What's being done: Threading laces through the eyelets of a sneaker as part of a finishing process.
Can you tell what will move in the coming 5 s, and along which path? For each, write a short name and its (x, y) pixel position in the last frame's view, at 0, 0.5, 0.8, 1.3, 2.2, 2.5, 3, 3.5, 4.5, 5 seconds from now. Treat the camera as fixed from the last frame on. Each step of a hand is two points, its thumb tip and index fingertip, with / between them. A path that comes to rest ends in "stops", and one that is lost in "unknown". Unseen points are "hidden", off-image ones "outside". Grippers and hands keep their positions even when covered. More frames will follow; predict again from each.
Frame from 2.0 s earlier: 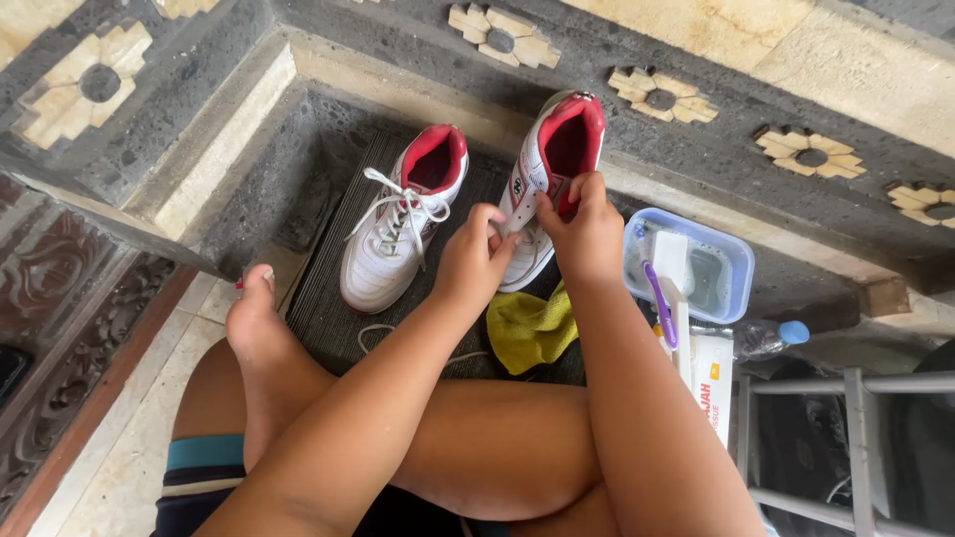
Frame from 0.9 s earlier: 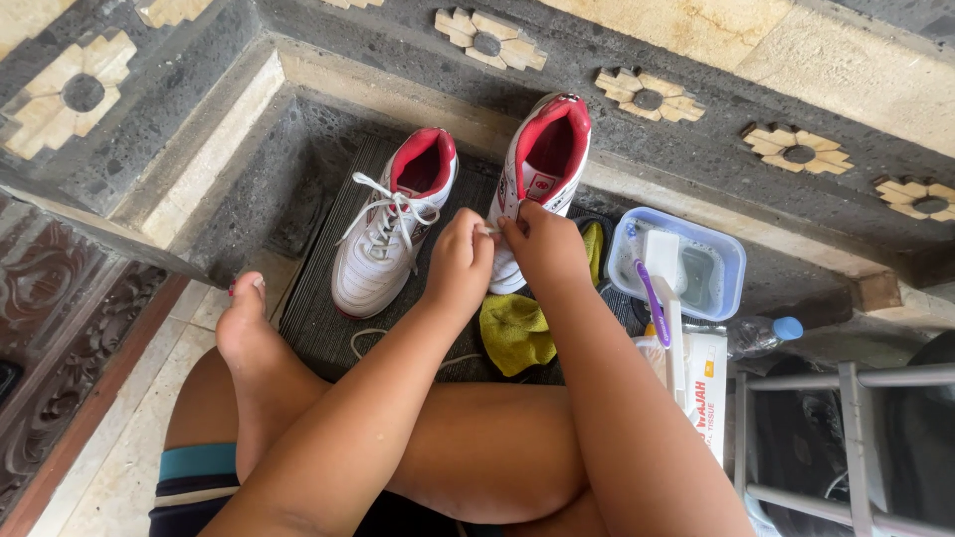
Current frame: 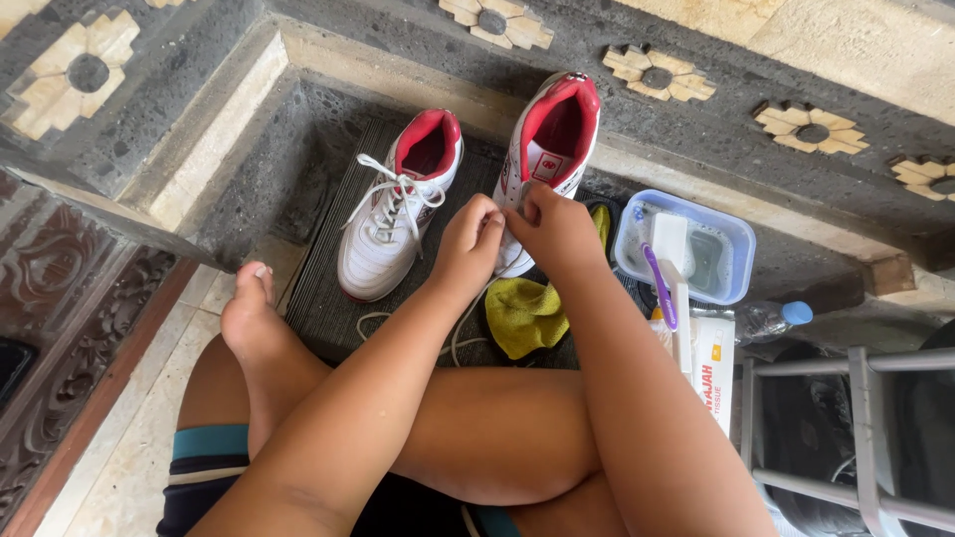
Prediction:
white shoelace: (461, 325) (456, 336) (456, 339) (456, 330) (493, 322) (536, 328) (475, 310) (473, 315) (551, 273) (546, 287)
left hand: (500, 219)/(499, 226) (499, 218)/(500, 223) (519, 232)/(512, 230) (515, 246)/(516, 237) (501, 221)/(501, 212) (481, 197)/(484, 194) (507, 202)/(508, 205) (535, 229)/(534, 224) (523, 245)/(512, 181) (528, 267)/(481, 179)
right hand: (505, 217)/(530, 222) (474, 303)/(499, 296) (480, 283)/(508, 277) (444, 359)/(462, 288) (476, 276)/(481, 265) (535, 230)/(516, 230) (508, 240)/(528, 224) (515, 231)/(505, 219) (563, 173)/(556, 171) (507, 241)/(515, 217)

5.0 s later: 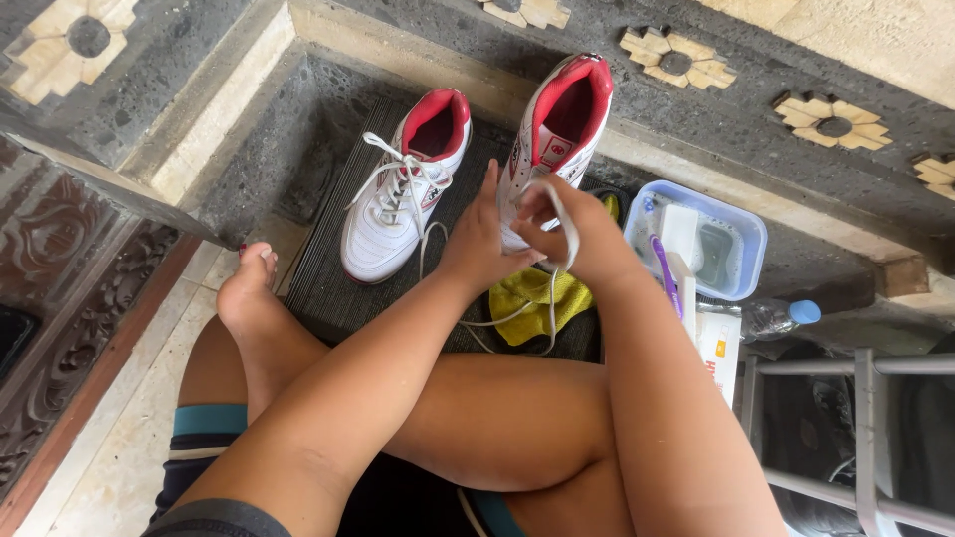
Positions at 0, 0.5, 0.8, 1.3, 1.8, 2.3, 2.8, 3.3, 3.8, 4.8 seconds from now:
white sneaker with red lining: (555, 149) (557, 151) (556, 155) (555, 152) (554, 154) (554, 152) (557, 157) (555, 158) (553, 159) (543, 182)
white shoelace: (554, 276) (528, 293) (534, 267) (532, 281) (545, 279) (558, 283) (510, 293) (515, 282) (517, 287) (483, 305)
left hand: (536, 256)/(491, 163) (536, 249)/(505, 167) (541, 249)/(505, 165) (520, 256)/(498, 165) (543, 253)/(499, 164) (547, 255)/(498, 164) (497, 218)/(507, 166) (528, 237)/(546, 205) (536, 230)/(507, 228) (526, 213)/(513, 221)
right hand: (516, 228)/(526, 204) (524, 196)/(514, 196) (554, 167)/(551, 173) (512, 203)/(514, 200) (550, 159)/(545, 164) (581, 203)/(578, 187) (530, 289)/(537, 272) (538, 255)/(537, 258) (554, 229)/(562, 219) (479, 301)/(524, 335)

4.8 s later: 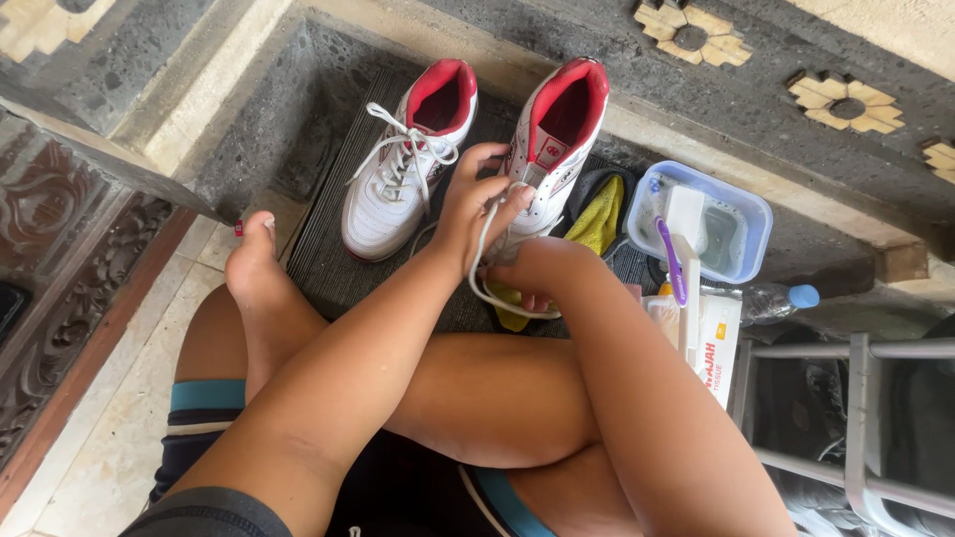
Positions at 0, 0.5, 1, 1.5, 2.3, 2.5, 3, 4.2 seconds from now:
white shoelace: (483, 283) (491, 289) (537, 262) (559, 286) (540, 268) (540, 265) (527, 285) (524, 284)
left hand: (529, 190)/(515, 199) (499, 190)/(508, 193) (517, 207)/(506, 224) (531, 220)/(515, 225) (505, 214)/(547, 193) (512, 216)/(544, 201) (532, 213)/(535, 215) (531, 227)/(526, 203)
right hand: (480, 279)/(525, 314) (531, 287)/(548, 294) (613, 183)/(613, 208) (641, 153)/(630, 120) (557, 174)/(546, 207) (535, 199)/(537, 210) (546, 227)/(553, 261) (547, 231)/(542, 257)

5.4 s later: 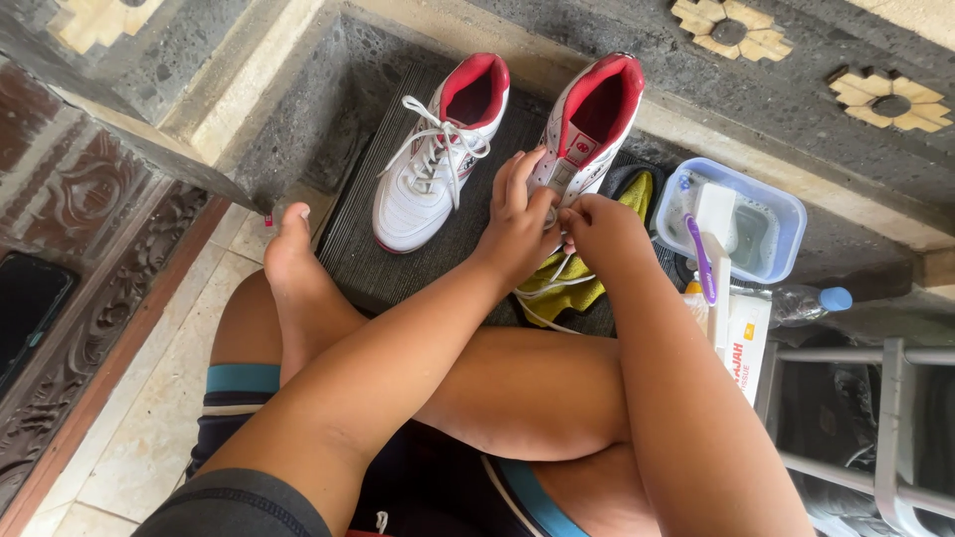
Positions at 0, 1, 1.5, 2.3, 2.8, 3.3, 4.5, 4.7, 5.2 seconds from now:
white sneaker with red lining: (576, 154) (597, 160) (618, 171) (618, 175) (614, 177) (598, 167) (605, 171) stops
white shoelace: (551, 279) (550, 279) (586, 270) (580, 266) (587, 268) (579, 264) stops
left hand: (560, 213)/(550, 203) (564, 244)/(556, 198) (571, 220)/(573, 208) (574, 203)/(572, 218) (569, 233)/(568, 211) (556, 224)/(551, 202) (566, 221)/(562, 213) stops
right hand: (566, 215)/(566, 228) (569, 203)/(587, 189) (595, 205)/(594, 205) (582, 213)/(591, 215) (581, 227)/(582, 215) (570, 220)/(575, 200) (572, 207)/(582, 207) stops

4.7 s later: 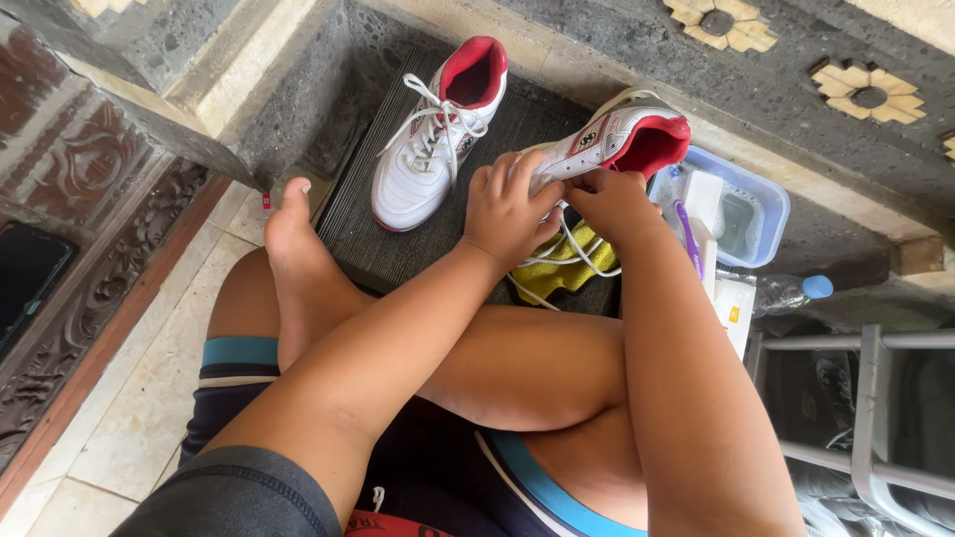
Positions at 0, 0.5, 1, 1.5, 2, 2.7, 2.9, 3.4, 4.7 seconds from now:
white sneaker with red lining: (595, 155) (599, 156) (583, 154) (588, 140) (584, 140) (587, 138) (589, 136) (585, 144) (584, 142)
white shoelace: (571, 249) (569, 247) (547, 249) (557, 234) (551, 235) (545, 230) (555, 199) (535, 221) (554, 187)
left hand: (556, 203)/(554, 191) (554, 205)/(560, 189) (538, 197)/(551, 168) (543, 205)/(551, 162) (541, 203)/(540, 166) (547, 205)/(541, 165) (550, 203)/(543, 169) (500, 173)/(522, 144) (509, 177)/(547, 149)
right hand: (565, 187)/(572, 191) (562, 192)/(571, 197) (582, 157)/(587, 157) (637, 115)/(630, 120) (626, 110)/(630, 118) (606, 119)/(595, 145) (675, 85)/(643, 108) (581, 132)/(597, 125) (657, 83)/(646, 96)

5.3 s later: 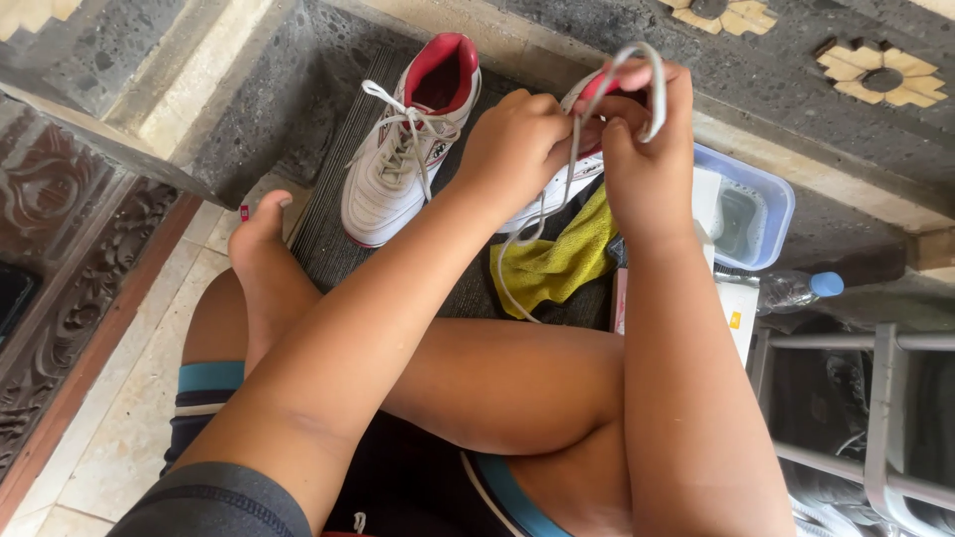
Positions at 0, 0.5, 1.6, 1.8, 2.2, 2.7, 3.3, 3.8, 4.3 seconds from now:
white shoelace: (570, 167) (581, 171) (596, 221) (591, 213) (578, 209) (577, 210) (575, 202) (569, 182) (567, 190)
left hand: (579, 139)/(562, 143) (618, 93)/(661, 66) (567, 259)/(550, 136) (543, 211)/(538, 135) (556, 253)/(540, 139) (555, 228)/(566, 157) (547, 209)/(536, 198) (531, 176)/(531, 177) (556, 159)/(558, 148)
right hand: (619, 130)/(629, 92) (606, 158)/(590, 156) (564, 166)/(580, 165) (573, 159)/(594, 166) (572, 152)/(585, 159) (576, 162)/(596, 154) (564, 162)/(565, 159) (588, 123)/(587, 115) (583, 158)/(588, 155)

